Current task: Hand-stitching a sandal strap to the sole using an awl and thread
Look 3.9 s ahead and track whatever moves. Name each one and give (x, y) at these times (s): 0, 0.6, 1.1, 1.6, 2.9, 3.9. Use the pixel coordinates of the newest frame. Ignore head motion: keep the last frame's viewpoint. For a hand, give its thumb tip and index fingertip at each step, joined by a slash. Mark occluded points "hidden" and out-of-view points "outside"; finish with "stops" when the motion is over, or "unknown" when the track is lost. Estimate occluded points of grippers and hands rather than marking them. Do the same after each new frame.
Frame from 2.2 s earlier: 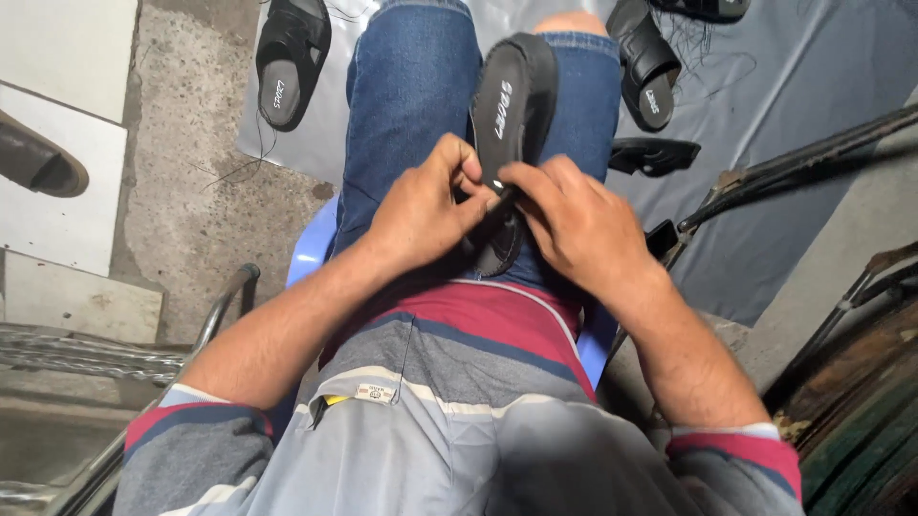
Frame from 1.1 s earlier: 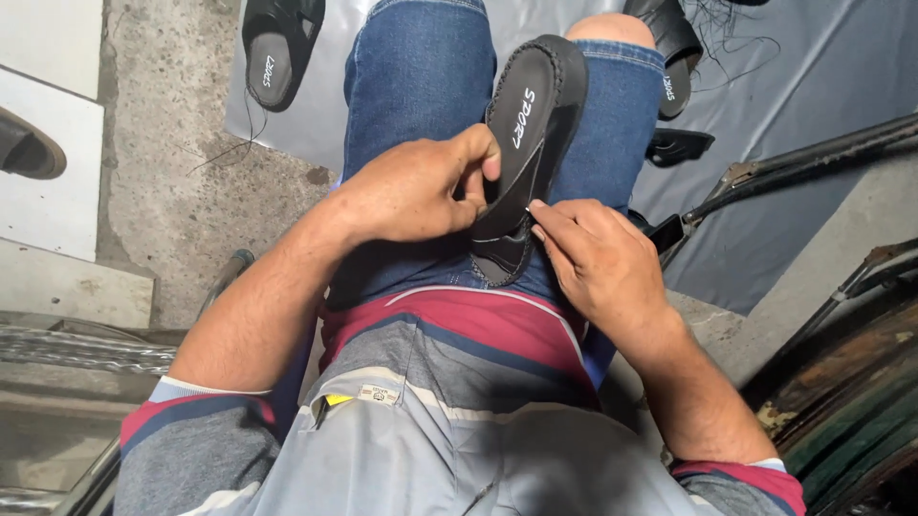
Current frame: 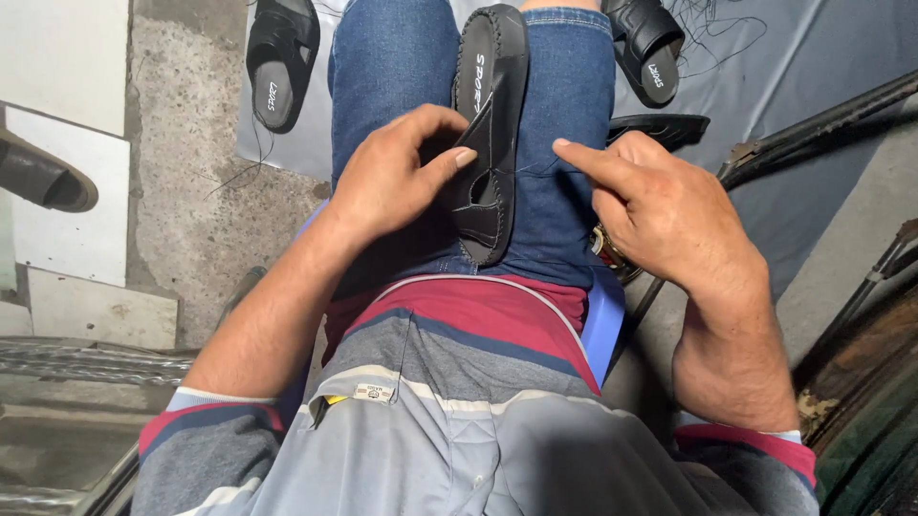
brass-handled stitching awl: (530, 171) (563, 172) (557, 190) hidden (549, 189) (647, 136)
black stitching thread: (534, 166) (503, 165) (499, 198) (555, 170) (501, 172) hidden
left hand: (467, 155)/(463, 135) (486, 169)/(490, 164) (476, 199)/(479, 195) (419, 190)/(448, 146) (456, 149)/(479, 126) (459, 207)/(460, 167)
right hand: (611, 188)/(563, 144) (516, 168)/(511, 170) (529, 194)/(527, 185) (653, 137)/(672, 97) (511, 175)/(511, 172) (611, 123)/(621, 86)

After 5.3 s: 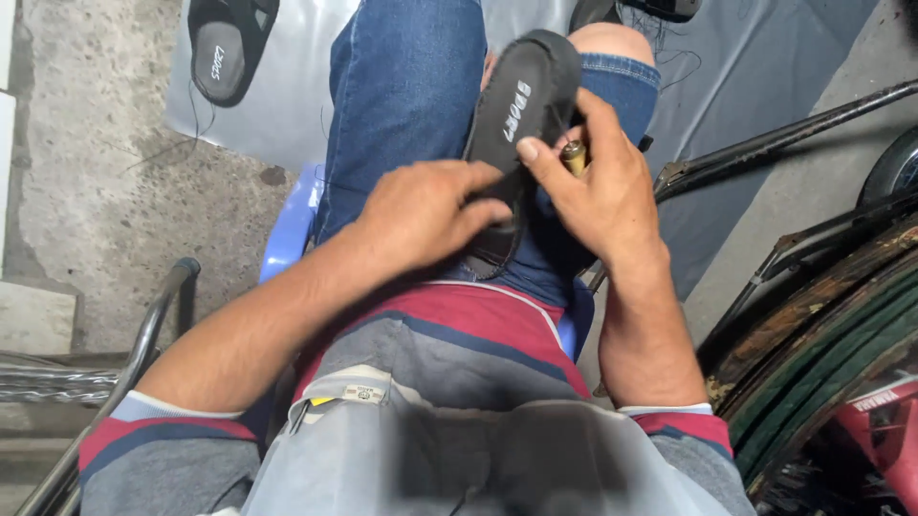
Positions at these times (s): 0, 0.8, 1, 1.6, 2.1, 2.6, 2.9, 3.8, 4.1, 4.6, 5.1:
brass-handled stitching awl: (574, 155) (537, 186) (534, 182) hidden hidden hidden hidden (532, 176) (540, 175) (540, 178) hidden
left hand: (510, 212)/(502, 178) (490, 178)/(486, 178) (493, 178)/(487, 179) (504, 196)/(500, 195) (519, 221)/(519, 212) (509, 221)/(512, 212) (504, 214)/(513, 198) (426, 188)/(433, 177) (481, 159)/(488, 163) (490, 159)/(496, 136) (496, 182)/(547, 109)
right hand: (536, 143)/(572, 92) (568, 194)/(548, 185) (566, 191)/(544, 181) (562, 204)/(539, 187) (560, 194)/(535, 178) (544, 185)/(531, 175) (547, 186)/(533, 178) (545, 191)/(539, 177) (547, 192)/(540, 177) (545, 195)/(539, 176) (559, 206)/(541, 181)

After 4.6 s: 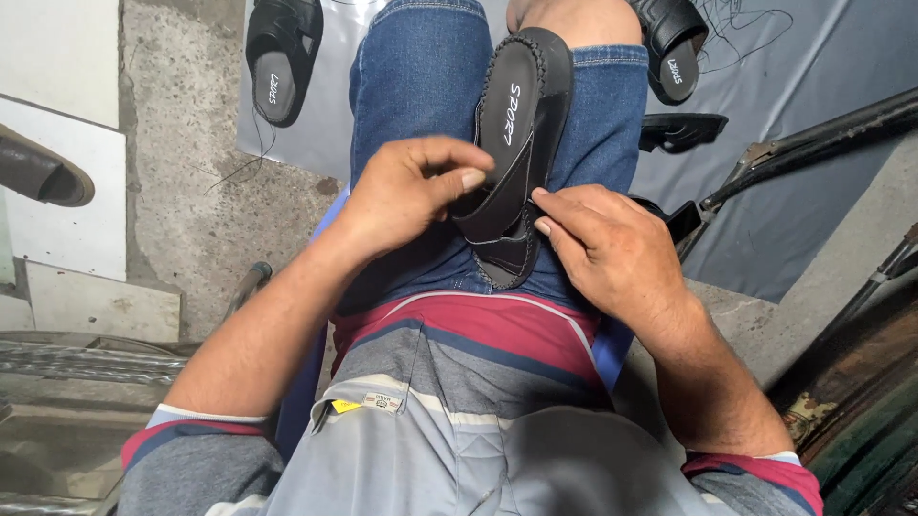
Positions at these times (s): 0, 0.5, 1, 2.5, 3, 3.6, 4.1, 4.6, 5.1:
black SPORT sandal: (516, 158) (522, 161) (523, 160) (529, 176) (521, 174) (522, 172) (518, 174) (528, 171) (571, 197)
brass-handled stitching awl: (534, 199) hidden hidden hidden (592, 215) (595, 235) (599, 231) (629, 193) (674, 182)
black stitching thread: hidden hidden (553, 205) hidden (540, 196) (529, 202) (537, 198) hidden hidden
left hand: (483, 182)/(488, 158) (482, 207)/(528, 132) (528, 229)/(544, 176) (490, 238)/(511, 212) (411, 189)/(426, 207) (492, 203)/(507, 173) (420, 139)/(422, 136) (502, 254)/(505, 215) (534, 324)/(568, 290)
right hand: (540, 216)/(533, 198) (556, 228)/(536, 203) (626, 240)/(582, 198) unknown

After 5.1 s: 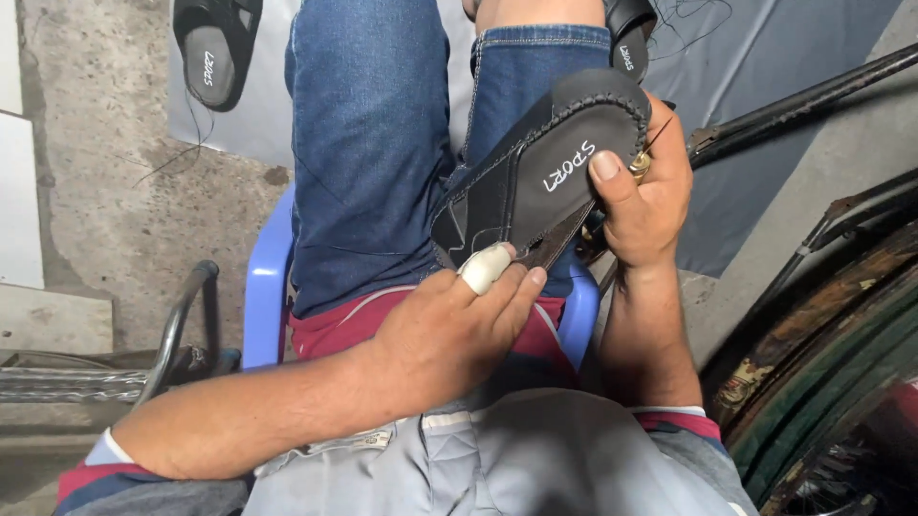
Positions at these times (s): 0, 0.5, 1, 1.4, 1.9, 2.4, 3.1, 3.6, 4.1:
black SPORT sandal: (539, 181) (543, 183) (486, 142) (484, 149) (485, 150) (486, 148) (481, 149) (490, 148) (488, 153)
brass-handled stitching awl: (641, 162) (642, 163) (540, 140) (505, 189) (498, 188) (500, 187) (503, 185) hidden hidden
left hand: (507, 312)/(540, 275) (526, 315)/(546, 279) (479, 219)/(455, 180) (462, 201)/(454, 201) (462, 199)/(456, 198) (487, 214)/(485, 214) (398, 211)/(415, 197) (458, 190)/(464, 175) (445, 196)/(464, 155)
right hand: (602, 157)/(621, 99) (609, 160)/(624, 102) (537, 168)/(539, 109) (553, 202)/(514, 182) (545, 195)/(505, 178) (519, 210)/(506, 178) (514, 197)/(504, 186) (515, 200)/(502, 188) (513, 205)/(503, 182)

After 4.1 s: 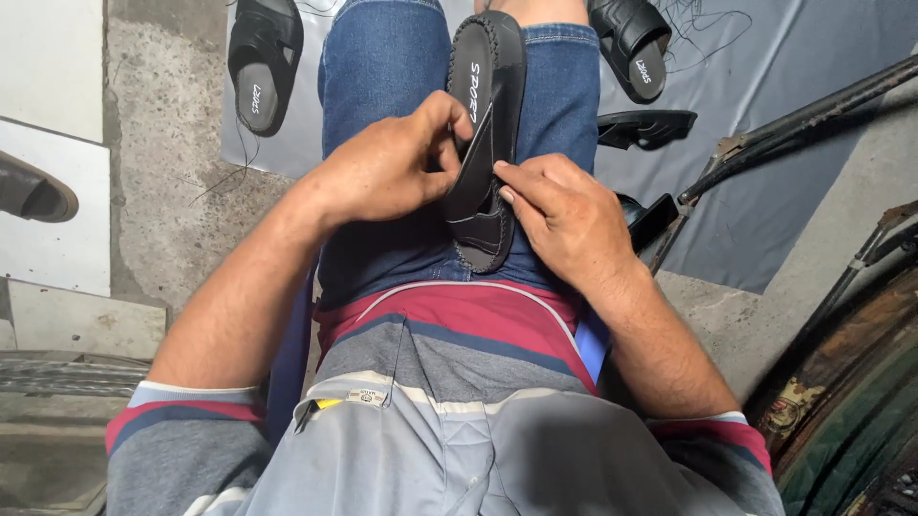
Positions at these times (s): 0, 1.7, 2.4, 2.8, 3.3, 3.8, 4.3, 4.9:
brass-handled stitching awl: hidden hidden (550, 165) (561, 175) (587, 206) (498, 171) (498, 166) hidden
black stitching thread: hidden (548, 161) (504, 166) (501, 160) hidden hidden hidden hidden
left hand: (445, 180)/(461, 141) (458, 211)/(461, 200) (334, 54)/(368, 73) (462, 165)/(471, 142) (279, 87)/(271, 138) (466, 193)/(471, 142) (460, 181)/(449, 170) (474, 199)/(466, 179)
right hand: (509, 189)/(498, 167) outside (510, 159)/(509, 153) (512, 160)/(508, 153) (559, 225)/(549, 173) (535, 177)/(503, 164) (543, 171)/(502, 160) (528, 188)/(506, 159)

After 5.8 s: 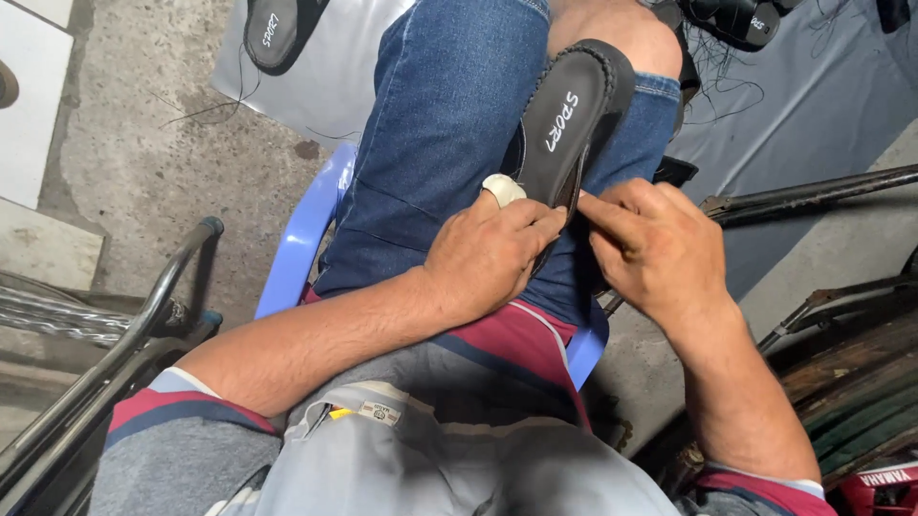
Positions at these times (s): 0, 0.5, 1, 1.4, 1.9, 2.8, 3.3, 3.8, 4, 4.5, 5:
black SPORT sandal: (565, 149) (563, 149) (565, 149) (560, 149) (563, 157) (565, 166) (571, 169) (584, 174) (591, 177) (576, 187) (580, 192)
brass-handled stitching awl: hidden hidden hidden hidden (556, 199) (578, 201) (612, 220) (647, 239) (632, 256) (621, 241) (883, 267)
black stitching thread: hidden hidden hidden hidden hidden hidden (622, 200) (601, 215) (596, 231) (568, 247) (607, 213)
left hand: (533, 243)/(564, 218) (531, 237)/(558, 217) (528, 240)/(556, 220) (530, 239)/(561, 212) (522, 241)/(553, 228) (524, 187)/(546, 156) (511, 191)/(585, 189) (589, 219)/(593, 214) (577, 227)/(587, 218) (550, 243)/(559, 239) (501, 241)/(559, 207)
right hand: (599, 226)/(576, 201) (588, 224)/(566, 196) (591, 215)/(572, 199) (589, 212)/(573, 198) (577, 214)/(575, 197) (582, 220)/(582, 196) (708, 233)/(686, 177) (611, 230)/(614, 193) (598, 235)/(595, 237) (587, 245)/(584, 238) (861, 242)/(858, 233)

